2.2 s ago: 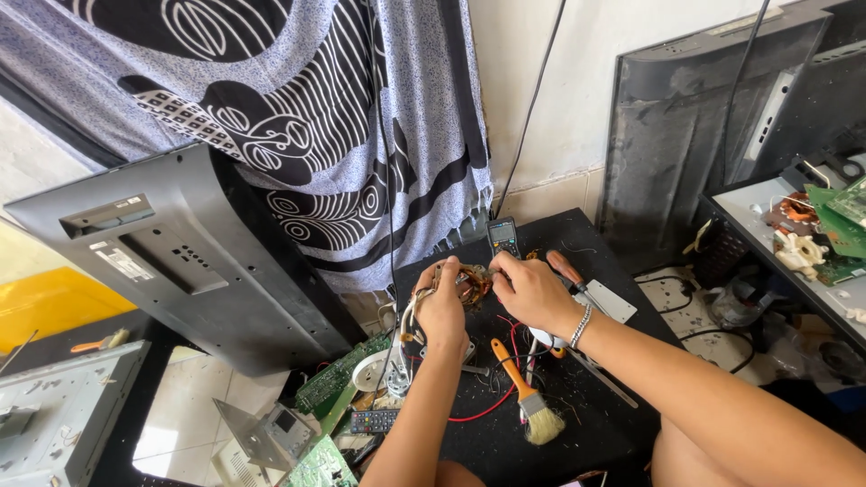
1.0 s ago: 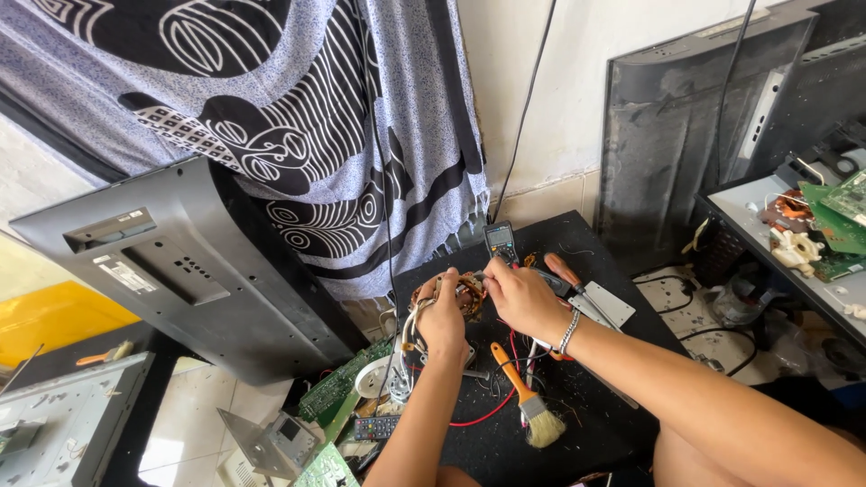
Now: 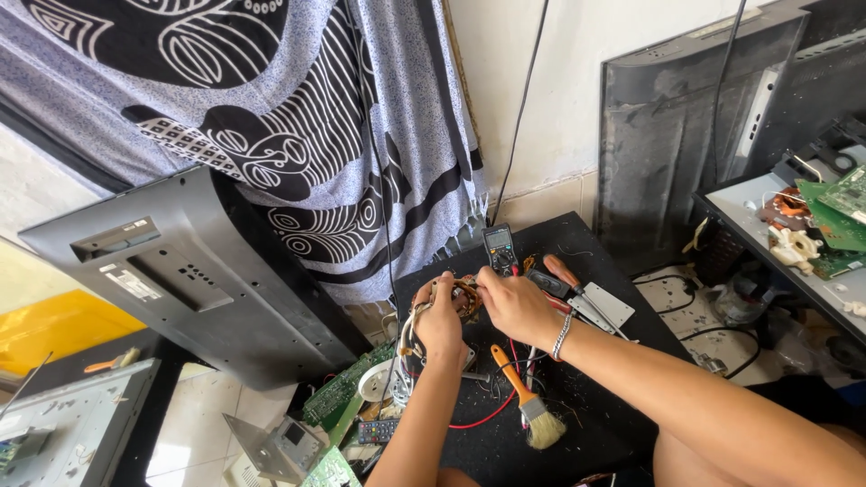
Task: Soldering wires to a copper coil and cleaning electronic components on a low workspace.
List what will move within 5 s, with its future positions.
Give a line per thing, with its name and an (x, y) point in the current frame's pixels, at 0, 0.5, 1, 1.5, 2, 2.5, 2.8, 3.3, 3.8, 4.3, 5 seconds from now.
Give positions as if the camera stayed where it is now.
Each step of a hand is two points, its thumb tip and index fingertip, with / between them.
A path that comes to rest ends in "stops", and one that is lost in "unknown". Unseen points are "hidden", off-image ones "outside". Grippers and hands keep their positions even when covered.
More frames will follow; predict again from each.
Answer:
copper coil motor stator with wires: (457, 296) (459, 295) (459, 295) (459, 295) (457, 297) (455, 302) (457, 302) (462, 301) (450, 286) (430, 276) (452, 272)
red-handled pliers: hidden hidden hidden (574, 279) (574, 280) (577, 276) (578, 279) (591, 290) hidden hidden (582, 280)
left hand: (446, 273)/(442, 278) (450, 272)/(444, 278) (451, 272)/(445, 278) (455, 272)/(450, 276) (460, 275)/(454, 279) (459, 276)/(453, 280) (463, 277)/(456, 282) (465, 272)/(461, 283) (425, 263)/(436, 272) (408, 262)/(419, 260) (424, 253)/(439, 253)
right hand: (484, 289)/(485, 290) (488, 287)/(486, 291) (485, 279)/(489, 277) (490, 263)/(493, 262) (489, 263)/(490, 261) (490, 286)/(495, 286) (491, 285)/(494, 286) (507, 271)/(509, 266) (509, 259)/(506, 260) (523, 256)/(520, 251) (494, 275)/(491, 267)

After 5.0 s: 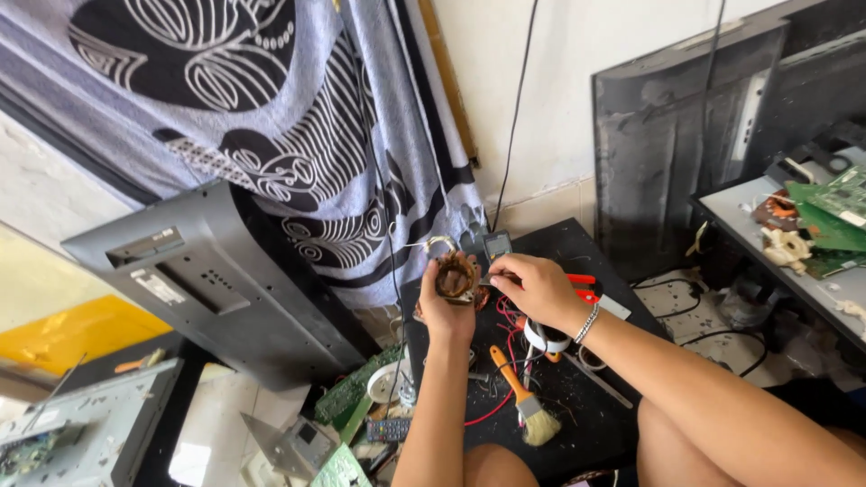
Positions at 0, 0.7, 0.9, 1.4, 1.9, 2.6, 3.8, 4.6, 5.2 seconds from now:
copper coil motor stator with wires: (456, 277) (445, 286) (447, 287) (446, 291) (445, 291) (444, 294) (443, 293) (445, 281) (459, 282)
red-handled pliers: (579, 285) (553, 341) (545, 357) (542, 366) (543, 366) (539, 370) (542, 370) (531, 354) (536, 332)
left hand: (429, 260)/(444, 259) (388, 278)/(430, 259) (408, 273)/(434, 259) (418, 283)/(432, 268) (417, 288)/(430, 269) (415, 288)/(428, 270) (414, 290)/(426, 271) (410, 270)/(431, 260) (466, 268)/(457, 266)
right hand: (495, 280)/(492, 273) (479, 292)/(482, 292) (476, 294)/(479, 296) (475, 299)/(480, 300) (474, 299)/(479, 302) (473, 303)/(476, 304) (472, 310)/(473, 308) (477, 293)/(478, 295) (500, 264)/(501, 266)

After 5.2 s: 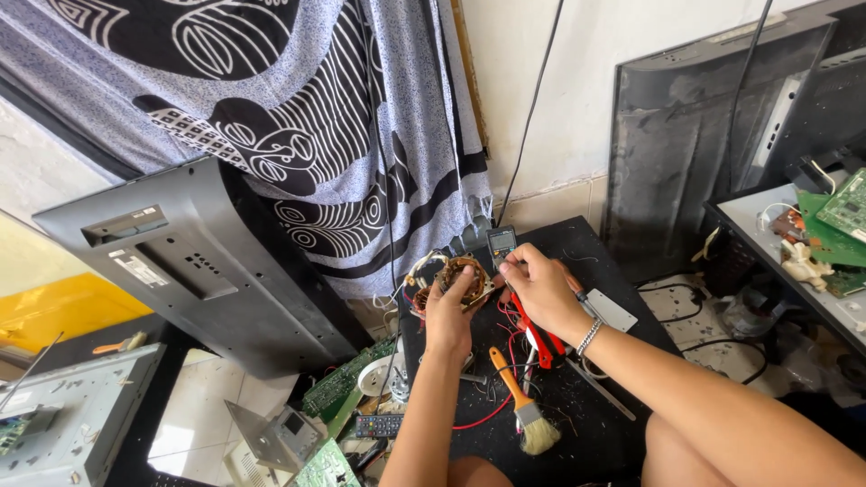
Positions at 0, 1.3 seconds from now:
red-handled pliers: (540, 338) (552, 362)
left hand: (470, 268)/(459, 266) (450, 272)/(437, 266)
right hand: (505, 265)/(505, 267) (490, 290)/(494, 288)

